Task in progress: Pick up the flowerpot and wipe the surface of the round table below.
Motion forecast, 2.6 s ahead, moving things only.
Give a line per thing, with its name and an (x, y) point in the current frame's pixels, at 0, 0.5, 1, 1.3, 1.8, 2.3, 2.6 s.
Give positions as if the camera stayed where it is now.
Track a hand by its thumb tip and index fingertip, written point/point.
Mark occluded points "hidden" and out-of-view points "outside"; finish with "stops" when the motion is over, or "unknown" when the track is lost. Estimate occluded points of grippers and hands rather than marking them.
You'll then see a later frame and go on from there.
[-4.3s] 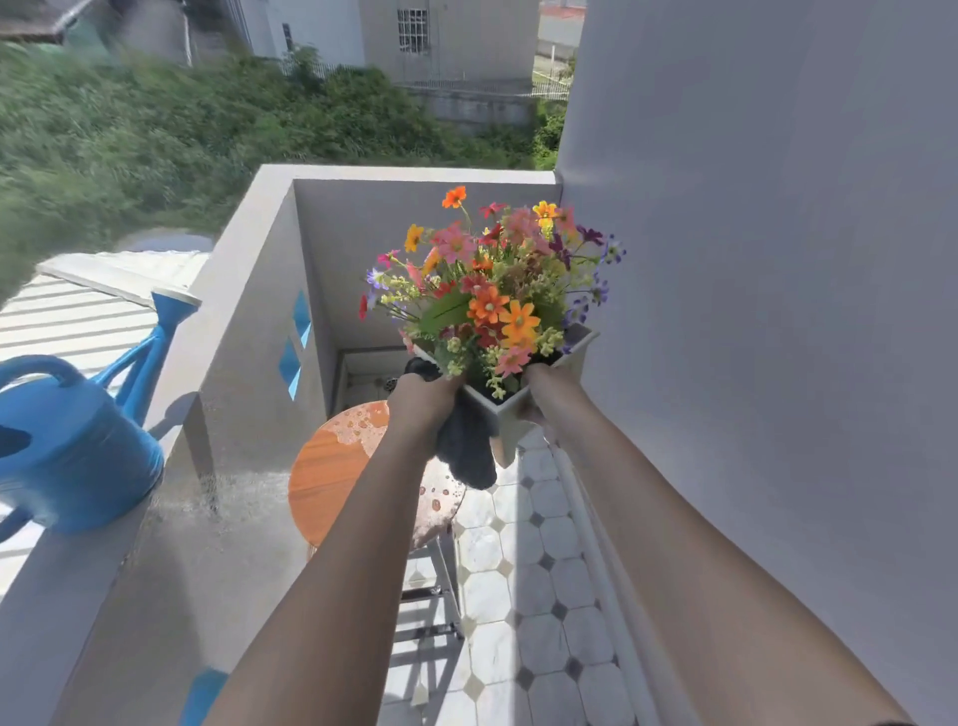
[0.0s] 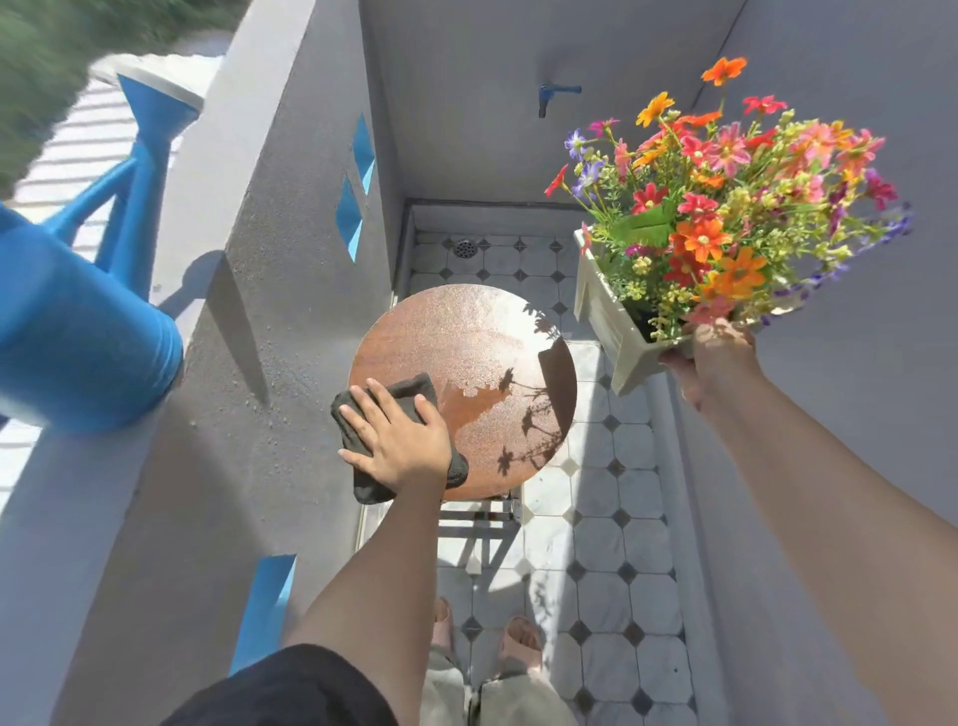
white flowerpot with colorful flowers: hidden hidden (759, 262) (766, 264) (744, 260) stops
dark gray rag: (398, 439) (461, 466) (598, 473) (534, 429) (520, 449) (443, 393) (562, 426)
left hand: (417, 401)/(370, 383) (556, 471)/(485, 442) (583, 474)/(591, 412) (483, 393)/(484, 354) (519, 488)/(515, 478) (460, 390)/(469, 358) (560, 445)/(575, 414)

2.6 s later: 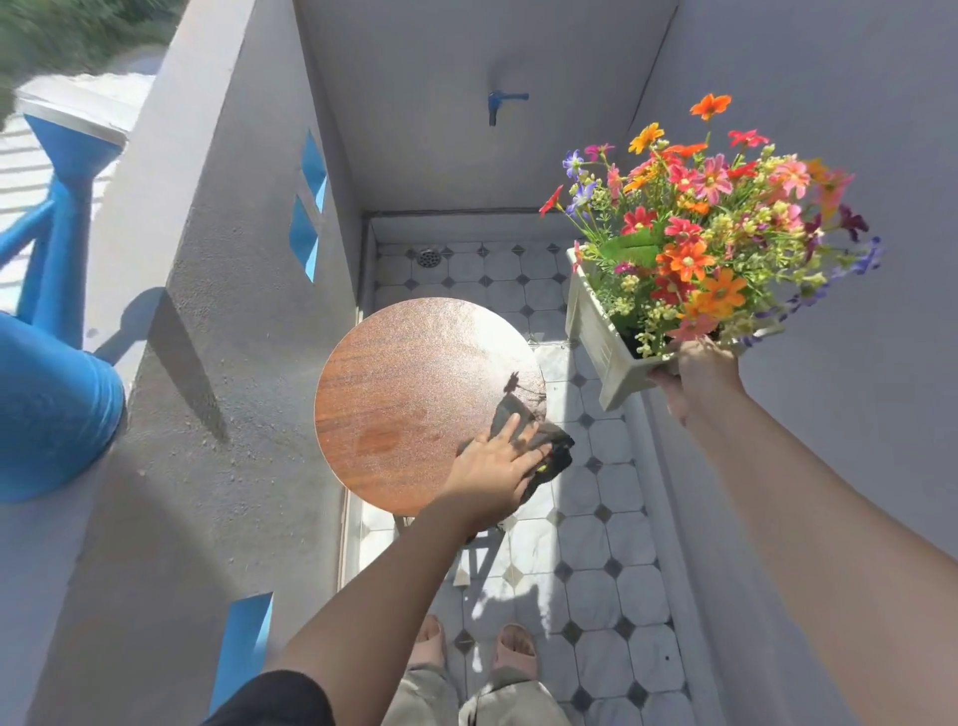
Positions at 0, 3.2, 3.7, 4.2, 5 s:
white flowerpot with colorful flowers: (683, 272) hidden hidden (704, 257) (405, 346)
dark gray rag: (528, 446) hidden (466, 333) (574, 539) (287, 413)

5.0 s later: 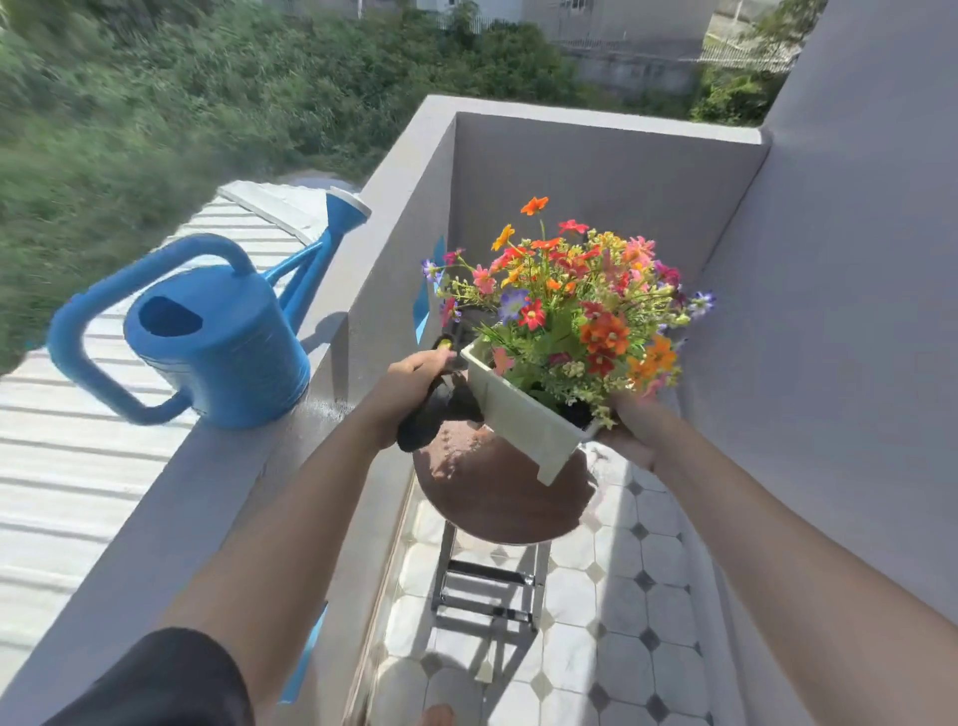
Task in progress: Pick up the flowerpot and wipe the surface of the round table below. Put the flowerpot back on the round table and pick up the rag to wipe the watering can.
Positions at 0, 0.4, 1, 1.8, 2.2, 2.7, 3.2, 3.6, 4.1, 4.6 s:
white flowerpot with colorful flowers: (557, 352) (510, 388) (516, 383) (521, 385) (538, 386) stops
dark gray rag: (437, 404) (422, 462) (437, 466) (438, 474) (353, 493) (270, 358) (48, 287) (185, 286) (214, 298) (222, 285)
blue watering can: (219, 344) (219, 344) (219, 344) (219, 344) (219, 344) (219, 344) (219, 344) (219, 344) (219, 344) (265, 377)
left hand: (447, 352)/(458, 365) (431, 414)/(444, 435) (446, 418)/(455, 438) (448, 434)/(452, 431) (357, 483)/(334, 454) (237, 362)/(260, 284) outside/(23, 270) (168, 234)/(177, 237) (212, 256)/(211, 265) (215, 287)/(188, 288)
right hand: (596, 407)/(585, 404) (569, 421)/(563, 418) (581, 408)/(573, 417) (553, 443)/(573, 439) (430, 496)/(417, 499) (273, 262)/(296, 261) (107, 161)/(105, 131) (247, 293)/(254, 258) (249, 300)/(260, 271) (230, 307)/(265, 273)

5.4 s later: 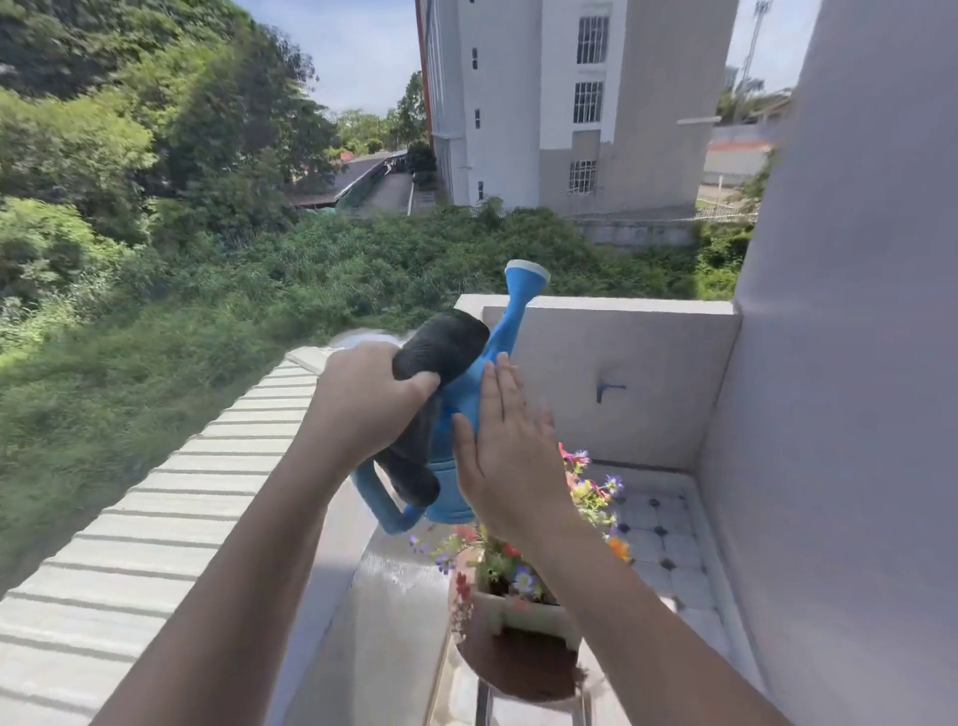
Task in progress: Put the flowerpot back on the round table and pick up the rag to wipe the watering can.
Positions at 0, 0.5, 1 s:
dark gray rag: (428, 386) (818, 532) outside
blue watering can: (449, 442) (865, 572) outside
left hand: (432, 367)/(405, 387) (820, 526)/(799, 539) outside
right hand: (458, 413)/(487, 357) (875, 565)/(876, 516) outside

